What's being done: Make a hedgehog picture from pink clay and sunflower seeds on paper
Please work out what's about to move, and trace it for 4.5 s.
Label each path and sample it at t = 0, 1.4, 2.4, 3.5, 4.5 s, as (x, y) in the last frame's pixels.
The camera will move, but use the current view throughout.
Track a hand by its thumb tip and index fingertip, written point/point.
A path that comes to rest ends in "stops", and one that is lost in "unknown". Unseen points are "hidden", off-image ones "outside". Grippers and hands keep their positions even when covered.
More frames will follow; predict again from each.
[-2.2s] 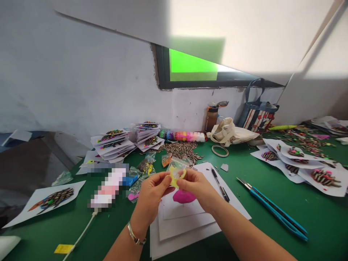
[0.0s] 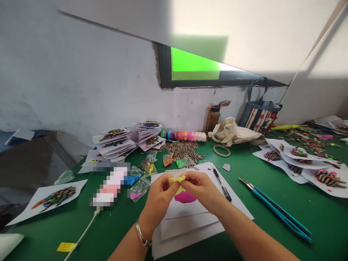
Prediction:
small plastic bag of yellow clay: (177, 181) (175, 181) (176, 191) (173, 194) (171, 198)
left hand: (182, 181)/(178, 187) (179, 180)/(178, 182) (181, 181)/(179, 190) (176, 177)/(175, 192) (183, 188)/(179, 195)
right hand: (181, 182)/(182, 186) (181, 186)/(180, 189) (185, 182)/(182, 185) (178, 190)/(174, 187) (183, 190)/(184, 195)

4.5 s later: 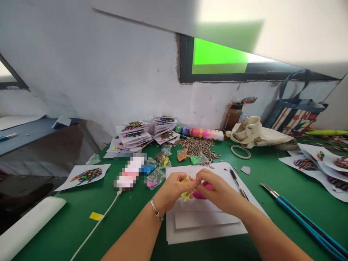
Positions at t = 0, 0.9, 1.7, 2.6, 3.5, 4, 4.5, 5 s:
small plastic bag of yellow clay: (187, 190) (187, 186) (184, 179) (167, 166) stops
small piece of yellow clay: hidden (198, 182) (205, 173) hidden hidden hidden hidden hidden
left hand: (200, 182)/(195, 189) (198, 181)/(193, 185) (189, 169)/(187, 178) (170, 166)/(169, 161) (181, 165)/(183, 167) (183, 167)/(186, 170) (193, 172)/(199, 182) (198, 178)/(200, 183)
right hand: (198, 184)/(200, 189) (199, 184)/(203, 187) (204, 169)/(207, 173) (202, 171)/(199, 173) (199, 176)/(198, 176) (199, 177)/(196, 177) (197, 179)/(195, 181) (194, 182)/(191, 174)

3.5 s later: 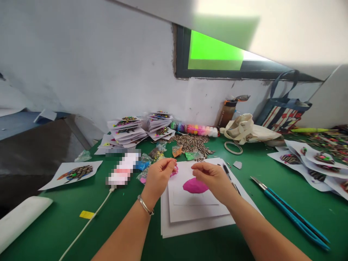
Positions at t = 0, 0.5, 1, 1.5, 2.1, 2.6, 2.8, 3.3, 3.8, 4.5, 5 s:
small piece of yellow clay: hidden hidden hidden hidden hidden hidden (189, 175) hidden hidden (189, 172) (184, 182)
left hand: (176, 161)/(178, 163) (178, 162)/(181, 166) (189, 167)/(194, 177) (193, 174)/(195, 178) (192, 172)/(193, 180) (191, 170)/(193, 180) (188, 167)/(194, 179) (189, 167)/(197, 181) (185, 165)/(194, 176) (182, 162)/(195, 173) (179, 160)/(184, 164)
right hand: (194, 171)/(193, 171) (194, 173)/(191, 172) (192, 174)/(190, 176) (189, 177)/(186, 169) (192, 174)/(187, 174) (193, 174)/(189, 176) (193, 173)/(188, 174) (187, 175)/(187, 176) (190, 172)/(186, 173) (193, 172)/(188, 174) (194, 173)/(191, 175)

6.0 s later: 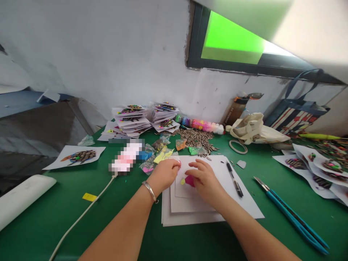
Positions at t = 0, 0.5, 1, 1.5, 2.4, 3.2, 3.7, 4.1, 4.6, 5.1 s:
left hand: (178, 167)/(179, 174) (178, 168)/(181, 174) (177, 169)/(181, 175) (176, 176)/(183, 172) (170, 189)/(181, 181) (171, 189)/(182, 180) (171, 190)/(182, 182) stops
right hand: (194, 178)/(184, 175) (196, 184)/(182, 184) (198, 189)/(183, 184) (200, 188)/(184, 182) (194, 189)/(182, 183) (195, 189)/(182, 180) (188, 190)/(183, 180) (185, 195)/(181, 182) (186, 196)/(182, 185) (188, 200)/(184, 183)

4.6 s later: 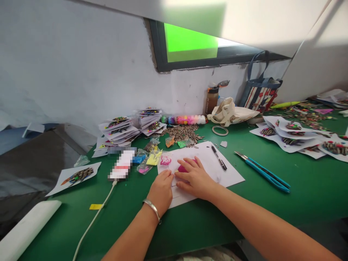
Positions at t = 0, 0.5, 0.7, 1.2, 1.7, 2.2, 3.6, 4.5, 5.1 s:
white paper with pink clay oval: (187, 173) (187, 173) (187, 173) (187, 173) (187, 173) (187, 173) (189, 167) stops
left hand: (168, 182)/(175, 175) (166, 182)/(174, 174) (166, 183)/(175, 175) (166, 183)/(175, 175) (166, 183)/(175, 175) (166, 183)/(174, 174) (167, 182)/(176, 169) (168, 179)/(178, 169) (171, 178)/(180, 168)
right hand: (178, 183)/(175, 175) (180, 185)/(176, 173) (180, 186)/(176, 173) (177, 185)/(175, 172) (177, 186)/(174, 171) (178, 187)/(175, 171) (198, 173)/(196, 161) (200, 171)/(195, 161) (194, 176)/(190, 164)

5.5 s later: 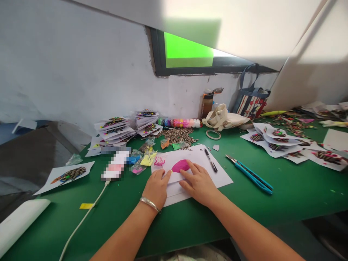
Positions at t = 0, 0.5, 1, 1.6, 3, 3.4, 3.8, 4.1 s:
right hand: (183, 181)/(180, 171) (184, 179)/(182, 172) (185, 177)/(183, 171) (187, 177)/(184, 171) (172, 183)/(170, 171) (169, 186)/(167, 173) (192, 149)/(189, 149) (191, 148)/(190, 151)

